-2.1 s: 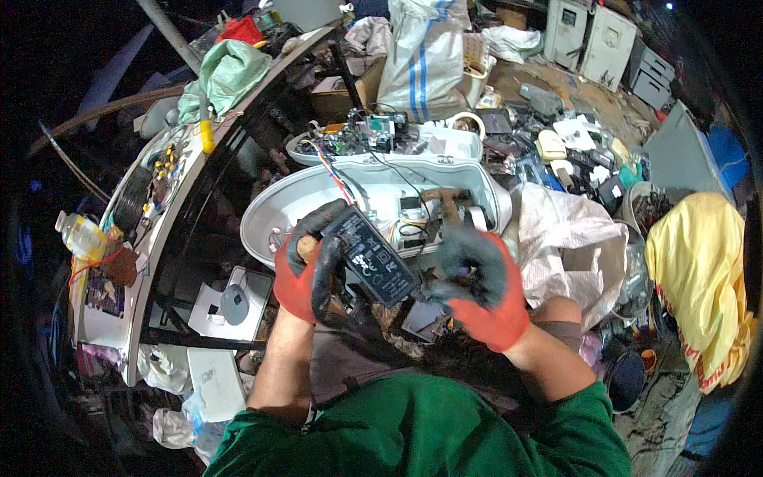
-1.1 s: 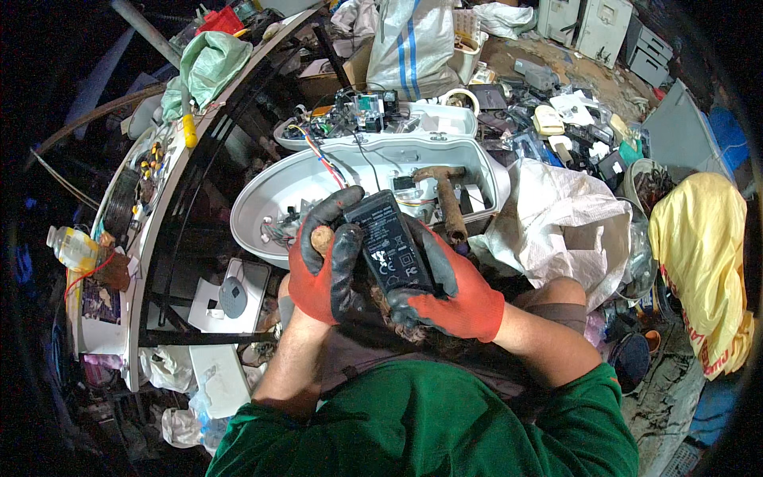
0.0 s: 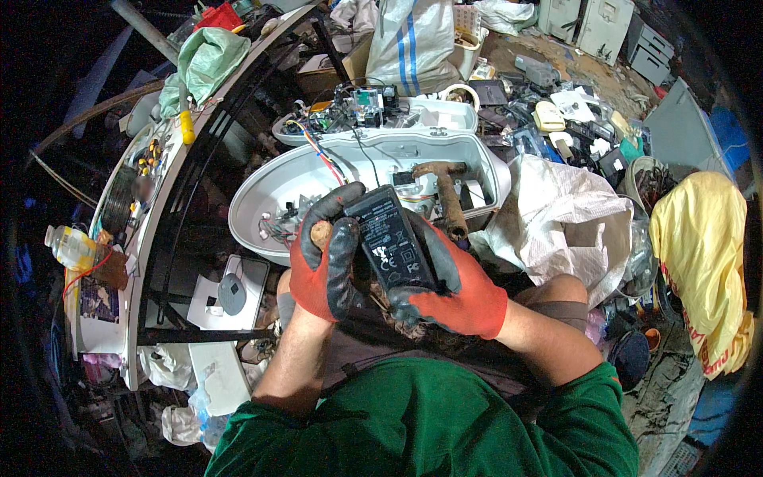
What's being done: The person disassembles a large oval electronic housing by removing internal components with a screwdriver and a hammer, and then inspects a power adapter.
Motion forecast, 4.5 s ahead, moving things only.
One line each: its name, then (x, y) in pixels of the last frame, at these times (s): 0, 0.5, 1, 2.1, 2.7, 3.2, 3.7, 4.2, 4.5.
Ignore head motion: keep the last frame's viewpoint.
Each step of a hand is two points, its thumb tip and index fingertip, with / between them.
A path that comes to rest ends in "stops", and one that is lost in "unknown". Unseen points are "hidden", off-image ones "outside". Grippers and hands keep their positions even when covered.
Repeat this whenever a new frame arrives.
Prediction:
black power adapter with cable: (391, 241) (534, 152) (540, 203) (623, 201) (572, 197) (546, 185) (601, 193) (579, 252) (425, 305)
screwdriver with orange-brown handle: (322, 235) (310, 242) (263, 184) (286, 209) stops
left hand: (345, 225)/(350, 197) (237, 211)/(270, 185) (250, 176)/(237, 179) (320, 136)/(318, 110) (326, 118)/(324, 112) (310, 92)/(313, 95) (280, 131)/(309, 113) (331, 361)/(346, 331) (399, 369)/(381, 274)
right hand: (410, 294)/(406, 217) (560, 165)/(518, 169) (573, 225)/(509, 238) (598, 207)/(599, 185) (568, 206)/(549, 197) (545, 193)/(527, 192) (594, 204)/(579, 179) (580, 269)/(576, 230) (427, 341)/(455, 275)

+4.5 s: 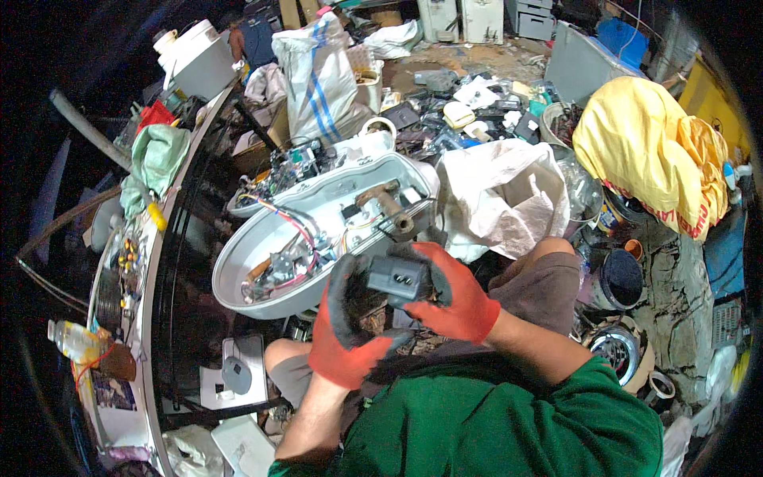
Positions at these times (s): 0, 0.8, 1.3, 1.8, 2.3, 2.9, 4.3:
black power adapter with cable: (396, 278) (307, 308) (331, 306) (371, 352) (331, 343) (282, 284) (318, 365)
left hand: (397, 336)/(352, 267) (287, 345)/(281, 289) (314, 320)/(298, 286) (376, 325)/(388, 325) (262, 299)/(283, 256) (210, 275)/(203, 240) (330, 340)/(321, 311)
right hand: (412, 308)/(408, 245) (423, 324)/(420, 276) (418, 325)/(401, 284) (412, 310)/(387, 276) (429, 278)/(412, 261) (440, 252)/(424, 252) (424, 323)/(396, 304)

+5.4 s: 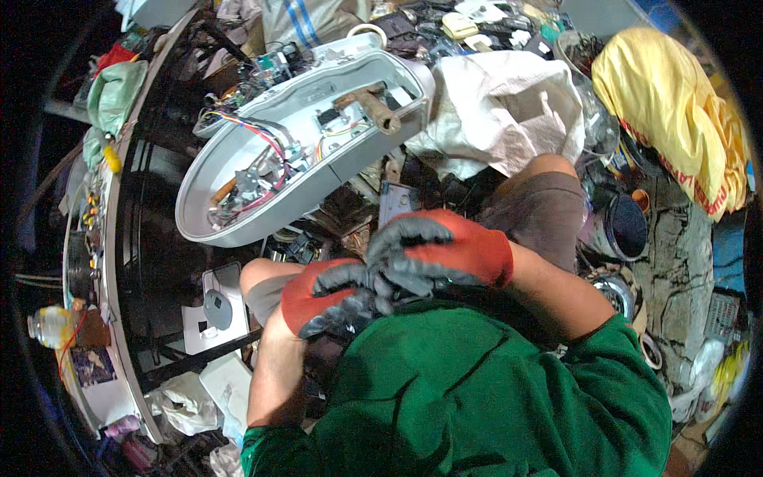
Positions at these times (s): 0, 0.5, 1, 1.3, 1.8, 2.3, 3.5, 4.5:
black power adapter with cable: (361, 312) (374, 296) (352, 299) (360, 300) stops
left hand: (365, 296)/(376, 293) (352, 266)/(344, 240) (328, 245)/(347, 239) (332, 242)/(350, 239) (341, 242)/(356, 233) (352, 248)/(364, 238) (343, 240)/(349, 229) (344, 246)/(347, 234)
right hand: (407, 263)/(383, 259) (408, 230)/(390, 222) (418, 224)/(393, 223) (421, 241)/(387, 219) (401, 255)/(392, 233) (394, 243)/(378, 237) (389, 256)/(377, 235) (397, 258)/(379, 243)

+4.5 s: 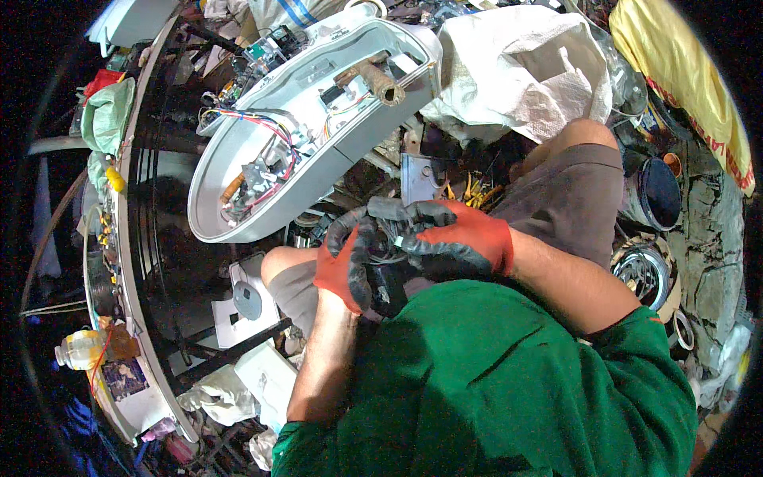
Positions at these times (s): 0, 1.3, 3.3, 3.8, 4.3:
black power adapter with cable: (385, 286) (390, 280) (382, 257) (375, 258) (442, 166)
left hand: (361, 232)/(364, 219) (369, 241)/(358, 228) (372, 251)/(368, 221) (347, 241)/(317, 219) (481, 313)/(508, 298)
right hand: (416, 244)/(397, 228) (443, 302)/(427, 291) (401, 252)/(376, 215) (389, 229)/(361, 198) (487, 244)/(470, 215)

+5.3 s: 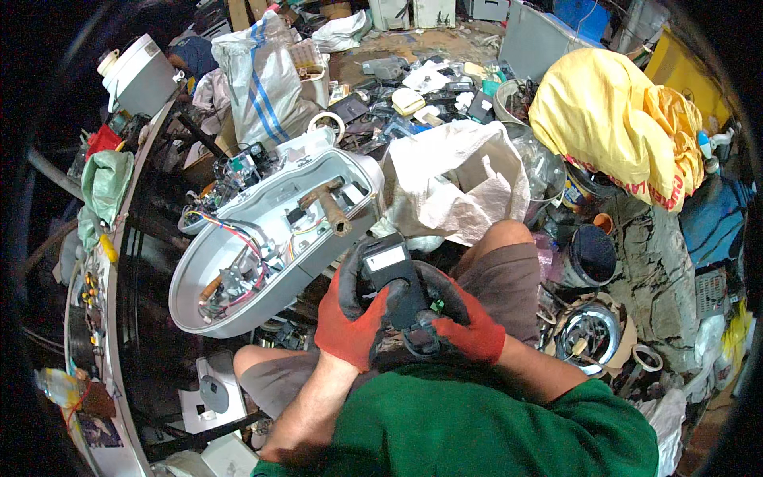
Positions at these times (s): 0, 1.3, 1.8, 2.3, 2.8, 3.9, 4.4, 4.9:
black power adapter with cable: (395, 277) (348, 300) (355, 303) (361, 299) (328, 306) (320, 314) (336, 310) (327, 315)
left hand: (388, 291)/(360, 250) (349, 311)/(347, 289) (371, 322)/(360, 300) (368, 313)/(335, 292) (287, 309)/(323, 276) (272, 301)/(320, 280) (287, 294)/(341, 280) (282, 298)/(336, 285)
right hand: (432, 326)/(422, 271) (436, 259)/(414, 229) (436, 260)/(417, 231) (417, 296)/(404, 257) (392, 353)/(378, 341) (394, 378)/(377, 359) (400, 374)/(389, 354) (397, 376)/(384, 359)

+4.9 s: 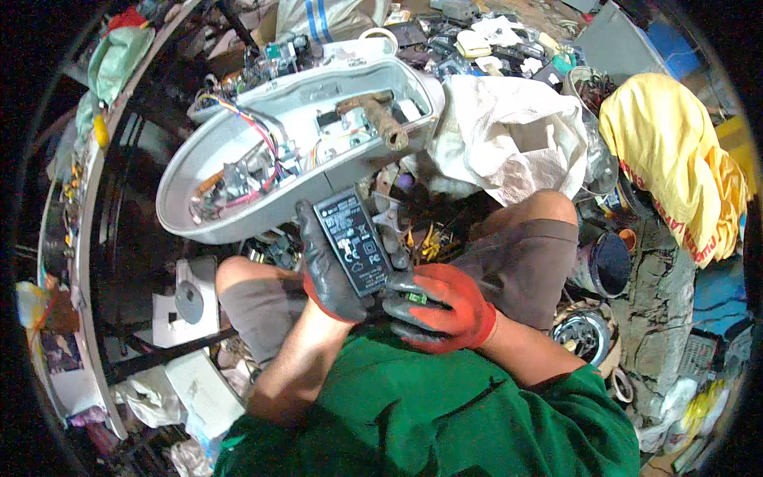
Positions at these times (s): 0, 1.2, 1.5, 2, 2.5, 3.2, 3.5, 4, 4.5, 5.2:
black power adapter with cable: (354, 241) (360, 237) (363, 237) (363, 236) (378, 249) (415, 199) (475, 197) (598, 262) (604, 345) hidden
left hand: (302, 207)/(376, 206) (308, 201)/(386, 201) (314, 199)/(377, 196) (306, 205)/(378, 193) (339, 267)/(389, 212) (459, 214)/(461, 207) (486, 232)/(486, 222) (581, 291)/(576, 247) (524, 286)/(546, 275) (525, 276)/(534, 256)
right hand: (412, 332)/(411, 311) (420, 321)/(428, 286) (434, 305)/(426, 251) (434, 292)/(431, 246) (432, 288)/(427, 244) (421, 276)/(451, 219) (465, 312)/(528, 246) (568, 311)/(605, 286) (589, 360)/(595, 359) (736, 339)/(731, 342)

